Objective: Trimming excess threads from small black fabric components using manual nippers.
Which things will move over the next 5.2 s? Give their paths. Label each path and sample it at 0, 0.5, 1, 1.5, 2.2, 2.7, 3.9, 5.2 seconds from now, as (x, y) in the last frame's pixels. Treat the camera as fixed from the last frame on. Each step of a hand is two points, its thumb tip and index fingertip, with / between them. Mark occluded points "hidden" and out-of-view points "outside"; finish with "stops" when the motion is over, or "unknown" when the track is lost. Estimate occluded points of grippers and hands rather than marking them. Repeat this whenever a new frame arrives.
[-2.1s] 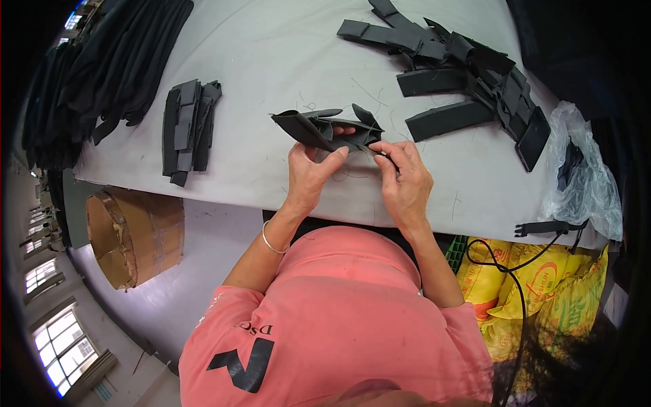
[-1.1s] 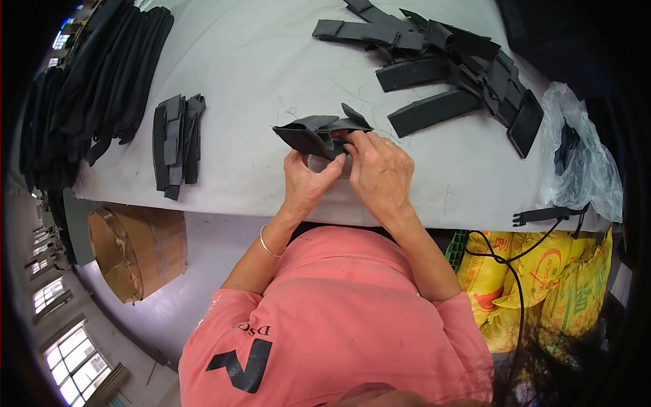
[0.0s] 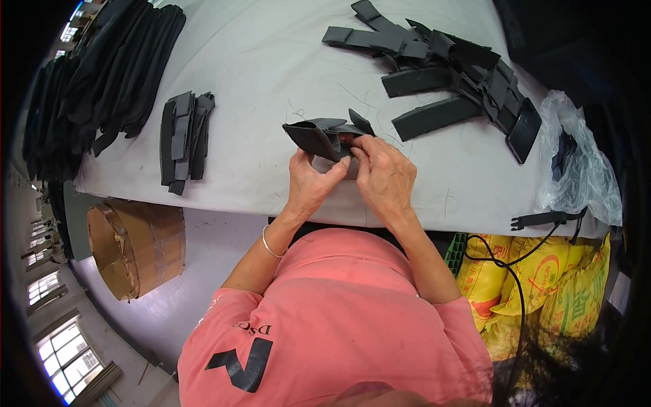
black fabric strap piece with loops: (324, 136) (323, 131) (323, 146) (348, 171) (348, 174) (348, 182) (337, 172) (340, 174)
black thread nippers with yellow-green ribbon: (354, 147) (362, 154) (385, 150) (362, 144) (387, 134) (392, 138) (381, 157) (373, 166)
left hand: (346, 161)/(335, 141) (345, 156)/(335, 139) (318, 130)/(330, 123) (346, 158)/(354, 148) (356, 170)/(353, 135) (353, 176)/(358, 139) (336, 156)/(342, 159) (347, 169)/(347, 138)
right hand: (360, 150)/(360, 149) (361, 152)/(360, 151) (381, 156)/(377, 144) (362, 145)/(360, 135) (383, 135)/(380, 124) (391, 139)/(388, 128) (368, 166)/(367, 148) (363, 168)/(361, 162)

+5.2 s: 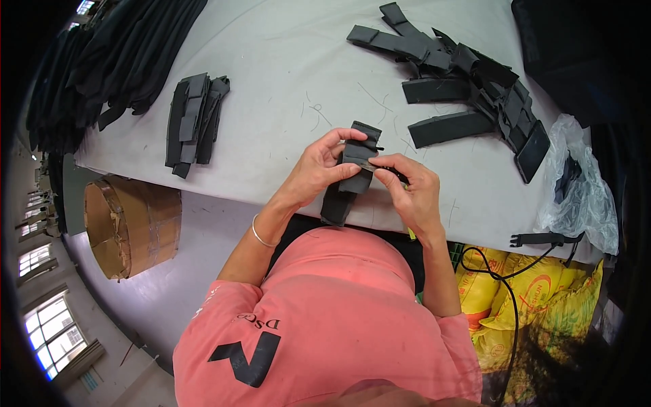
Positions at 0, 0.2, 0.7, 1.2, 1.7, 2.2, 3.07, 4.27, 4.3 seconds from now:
black fabric strap piece with loops: (352, 173) (353, 173) (355, 173) (345, 173) (345, 172) (345, 172) (381, 157) (365, 159) (365, 159)
black thread nippers with yellow-green ribbon: (387, 169) (378, 166) (379, 164) (392, 173) (391, 175) (387, 175) (443, 133) (413, 151) (413, 151)
left hand: (360, 169)/(362, 138) (364, 173)/(366, 140) (367, 177)/(371, 143) (355, 168)/(356, 155) (354, 173)/(360, 144) (353, 173)/(362, 143) (377, 164)/(380, 146) (360, 130)/(357, 150) (359, 130)/(357, 150)
right hand: (377, 170)/(375, 164) (373, 166)/(371, 157) (374, 163)/(372, 158) (385, 174)/(383, 165) (383, 174)/(381, 167) (380, 171)/(378, 166) (419, 126)/(420, 132) (407, 157)/(407, 137) (406, 157)/(407, 138)

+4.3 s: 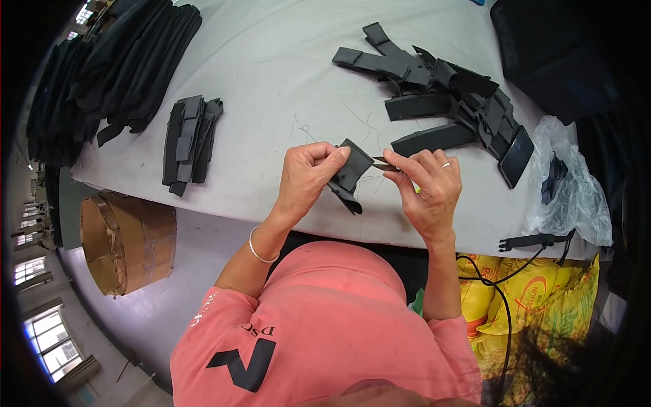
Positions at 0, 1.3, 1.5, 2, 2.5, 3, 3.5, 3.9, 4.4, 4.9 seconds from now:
black fabric strap piece with loops: (350, 175) (348, 178) (343, 184) (348, 149) (344, 146) (345, 150) (350, 152) stops
black thread nippers with yellow-green ribbon: (395, 166) (389, 180) (400, 180) (424, 167) (375, 179) (366, 186) (367, 187) (382, 168) (367, 195) (390, 172)
left hand: (344, 148)/(343, 167) (341, 152)/(344, 168) (342, 156)/(348, 161) (339, 177)/(333, 171) (341, 173)/(333, 164) (344, 175)/(334, 168) (348, 178)/(336, 171) (345, 183)/(341, 171) (336, 160)/(340, 157) (345, 170)/(342, 161)
right hand: (389, 172)/(388, 154) (369, 179)/(370, 166) (375, 173)/(373, 170) (399, 170)/(399, 163) (363, 184)/(364, 167) (361, 188)/(360, 178) (363, 188)/(362, 182) (363, 170)/(362, 164) (354, 194)/(352, 187) (381, 172)/(376, 163)

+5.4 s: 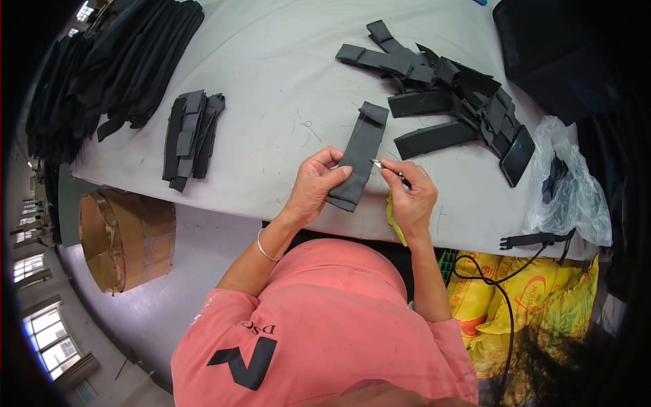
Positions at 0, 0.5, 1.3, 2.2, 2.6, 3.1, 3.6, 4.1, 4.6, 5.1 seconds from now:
black fabric strap piece with loops: (359, 157) (363, 156) (362, 144) (360, 148) (355, 144) (357, 146) (358, 147) (349, 149) stops
black thread nippers with yellow-green ribbon: (394, 173) (377, 170) (413, 157) (389, 162) (398, 184) (390, 179) (388, 179) (373, 181) hidden hidden
left hand: (349, 169)/(349, 161) (354, 175)/(356, 168) (353, 179)/(355, 166) (363, 160)/(358, 145) (358, 162)/(358, 141) (359, 167)/(359, 143) (358, 170)/(360, 145) (352, 176)/(354, 143) stops
right hand: (383, 173)/(385, 162) (369, 172)/(371, 161) (396, 152)/(400, 160) (377, 162)/(381, 153) (391, 185)/(394, 176) (385, 180)/(389, 176) (385, 181)/(386, 177) (369, 184)/(374, 176) (365, 175)/(371, 174) (365, 176)/(367, 173)

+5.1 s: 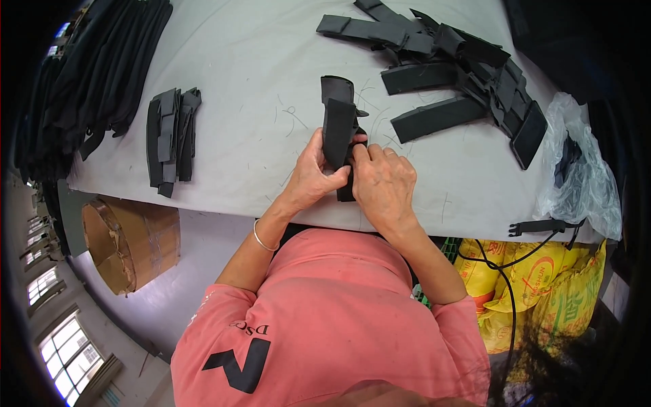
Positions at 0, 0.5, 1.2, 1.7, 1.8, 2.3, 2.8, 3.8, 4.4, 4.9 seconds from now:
black fabric strap piece with loops: (340, 135) (337, 133) (305, 140) (290, 147) (290, 149) (326, 170) (338, 168) (163, 137) (162, 145) (162, 145)
black thread nippers with yellow-green ribbon: hidden hidden (377, 145) (368, 110) (352, 134) (373, 125) (392, 121) (446, 111) (435, 123) (433, 128)
black fabric strap piece with loops: (371, 33) (371, 33) (371, 33) (371, 33) (371, 33) (371, 33) (371, 33) (371, 33) (372, 33) (350, 119)
left hand: (345, 169)/(347, 129) (345, 165)/(345, 129) (309, 161)/(310, 129) (298, 163)/(303, 136) (296, 164)/(301, 134) (332, 184)/(331, 145) (329, 152)/(329, 148) (171, 135)/(152, 121) (353, 49)/(365, 19) (341, 116)/(360, 116)
right hand: (360, 162)/(362, 158) (362, 160)/(367, 154) (366, 148)/(366, 133) (356, 111)/(350, 114) (337, 141)/(326, 146) (355, 126)/(360, 124) (366, 123)/(377, 133) (435, 106)/(420, 105) (425, 116)/(420, 111) (423, 120)/(420, 112)

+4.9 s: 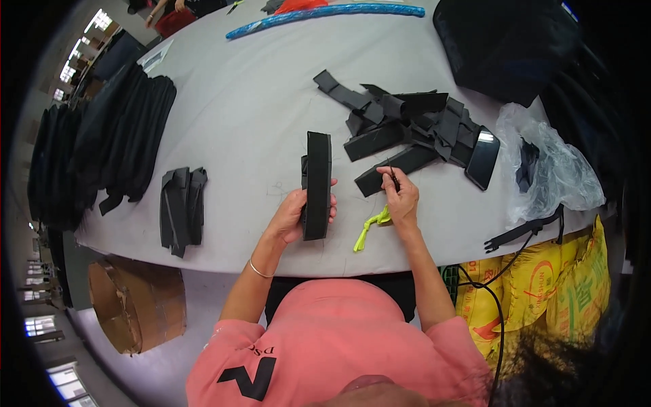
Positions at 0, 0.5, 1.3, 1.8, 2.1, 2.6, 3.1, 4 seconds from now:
black thread nippers with yellow-green ribbon: (394, 180) (336, 202) (347, 195) (361, 182) (355, 182) (363, 185) (362, 188) (362, 203)
black fabric strap piece with loops: (317, 185) (302, 213) (318, 216) (319, 220) (317, 226) (315, 233) (311, 234) (310, 248)
left hand: (316, 185)/(332, 183) (287, 200)/(319, 208) (306, 205)/(332, 216) (314, 212)/(335, 226) (307, 216)/(331, 227) (304, 219)/(330, 229) (301, 221)/(324, 234) (298, 234)/(317, 252)
right hand: (384, 176)/(381, 170) (336, 206)/(332, 193) (342, 198)/(345, 191) (347, 187)/(350, 181) (351, 185)/(348, 176) (359, 190)/(355, 182) (355, 193)/(350, 185) (360, 209)/(353, 199)

